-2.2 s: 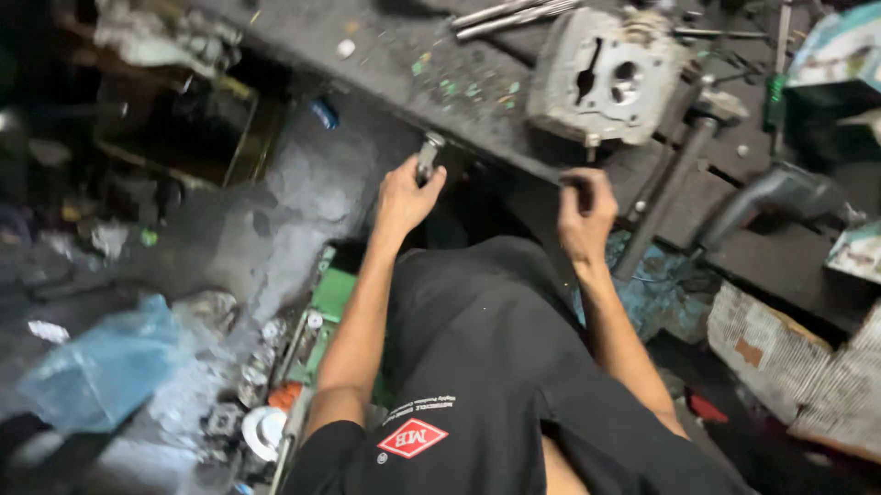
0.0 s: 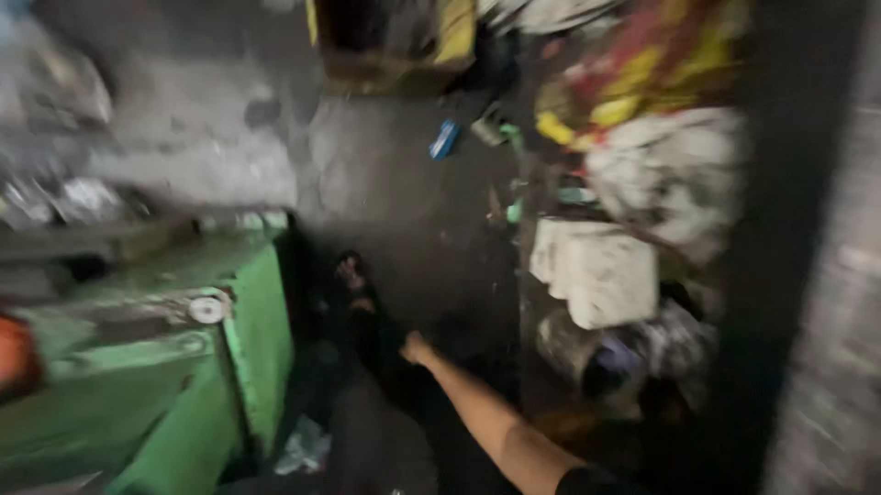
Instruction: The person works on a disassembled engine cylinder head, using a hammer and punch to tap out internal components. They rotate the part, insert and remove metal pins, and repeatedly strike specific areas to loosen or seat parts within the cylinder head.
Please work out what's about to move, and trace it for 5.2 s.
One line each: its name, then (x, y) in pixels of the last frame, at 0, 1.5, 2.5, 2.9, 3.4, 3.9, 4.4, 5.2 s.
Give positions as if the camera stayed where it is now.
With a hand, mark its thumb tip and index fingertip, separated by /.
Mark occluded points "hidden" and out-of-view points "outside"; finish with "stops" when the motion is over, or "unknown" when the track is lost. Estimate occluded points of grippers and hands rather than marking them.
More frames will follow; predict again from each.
small metal pin (valve guide): hidden (582, 66) outside outside outside outside outside outside
dirty grey rag: outside outside outside outside outside (487, 39) (545, 53) (511, 24)
left hand: (457, 474)/(449, 484) outside outside outside outside outside/(486, 8) outside outside
right hand: (391, 331)/(399, 330) (586, 82)/(586, 61) outside outside outside outside outside outside

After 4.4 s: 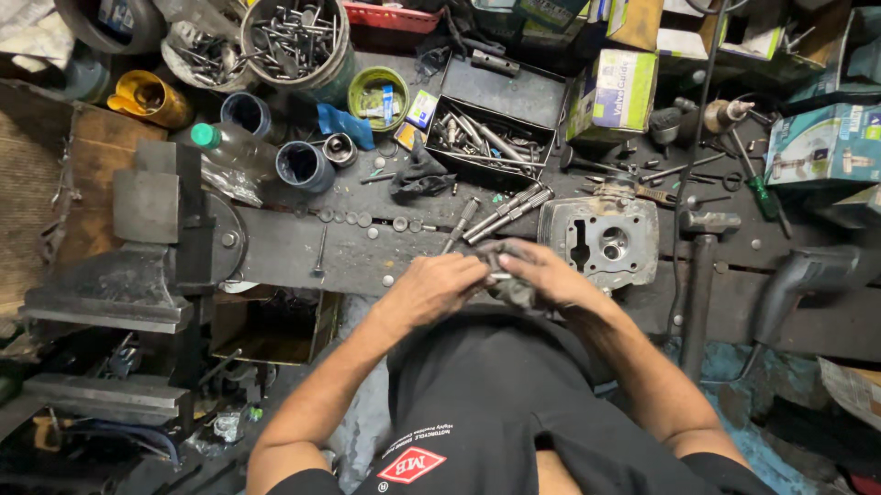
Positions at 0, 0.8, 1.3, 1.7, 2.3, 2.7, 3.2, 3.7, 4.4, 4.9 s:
small metal pin (valve guide): (496, 276) (492, 253) (418, 220) (441, 238) (461, 247) (466, 244) (456, 245) (444, 276) (421, 347) (404, 356)
dirty grey rag: (507, 275) (490, 261) (496, 217) (447, 204) stops
small hand file with brown handle: (644, 193) (644, 193) (644, 193) (644, 193) (644, 193) (648, 186) (656, 195) (585, 218) (470, 256) (462, 292)
left hand: (480, 283)/(477, 272) (489, 261)/(486, 253) (413, 219)/(420, 218) (438, 247)/(439, 242) (456, 251)/(454, 238) (457, 243)/(457, 232) (446, 243)/(447, 232) (435, 282)/(433, 266) (416, 359)/(413, 332) (398, 366)/(395, 343)
right hand: (503, 256)/(486, 244) (509, 270)/(499, 238) (522, 250)/(527, 191) (649, 186)/(645, 170) (761, 191)/(763, 185) (663, 200)/(666, 183) (677, 211)/(682, 202) (716, 185)/(714, 162) (490, 257)/(482, 275) (462, 287)/(463, 300)

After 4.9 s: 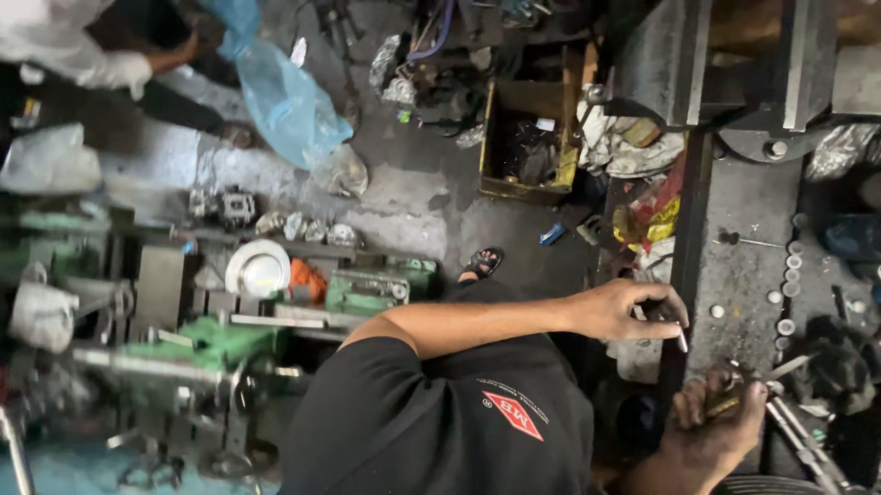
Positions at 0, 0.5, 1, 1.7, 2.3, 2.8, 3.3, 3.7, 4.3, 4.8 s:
small metal pin (valve guide): (680, 337) (673, 335) (745, 352) (765, 316) (751, 322) (754, 320) (751, 319) (746, 318) stops
small hand file with brown handle: (754, 386) (780, 404) (803, 419) (778, 343) (799, 368) (786, 340) (820, 383) (786, 338) stops
left hand: (674, 335)/(684, 323) (675, 331)/(685, 322) (738, 348)/(752, 343) (746, 314)/(766, 313) (739, 317)/(754, 309) (736, 316)/(753, 311) (734, 316)/(746, 307) stops
right hand: (761, 386)/(735, 384) (747, 409)/(717, 402) (736, 400)/(752, 406) (721, 343)/(743, 343) (743, 357)/(766, 364) (728, 341)/(751, 348) (743, 357)/(767, 369) (733, 343)/(752, 350) (731, 338)/(744, 343) (725, 339)/(743, 344)

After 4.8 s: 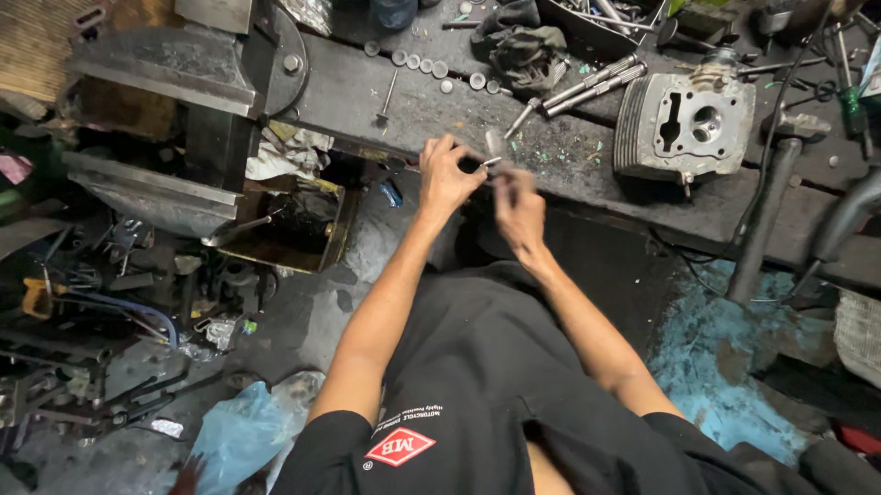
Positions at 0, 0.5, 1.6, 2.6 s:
small hand file with brown handle: (500, 162) (533, 161) (533, 162) (548, 149)
right hand: (502, 183)/(511, 169) (516, 177)/(524, 162) (523, 176)/(534, 157) (532, 172)/(545, 150)

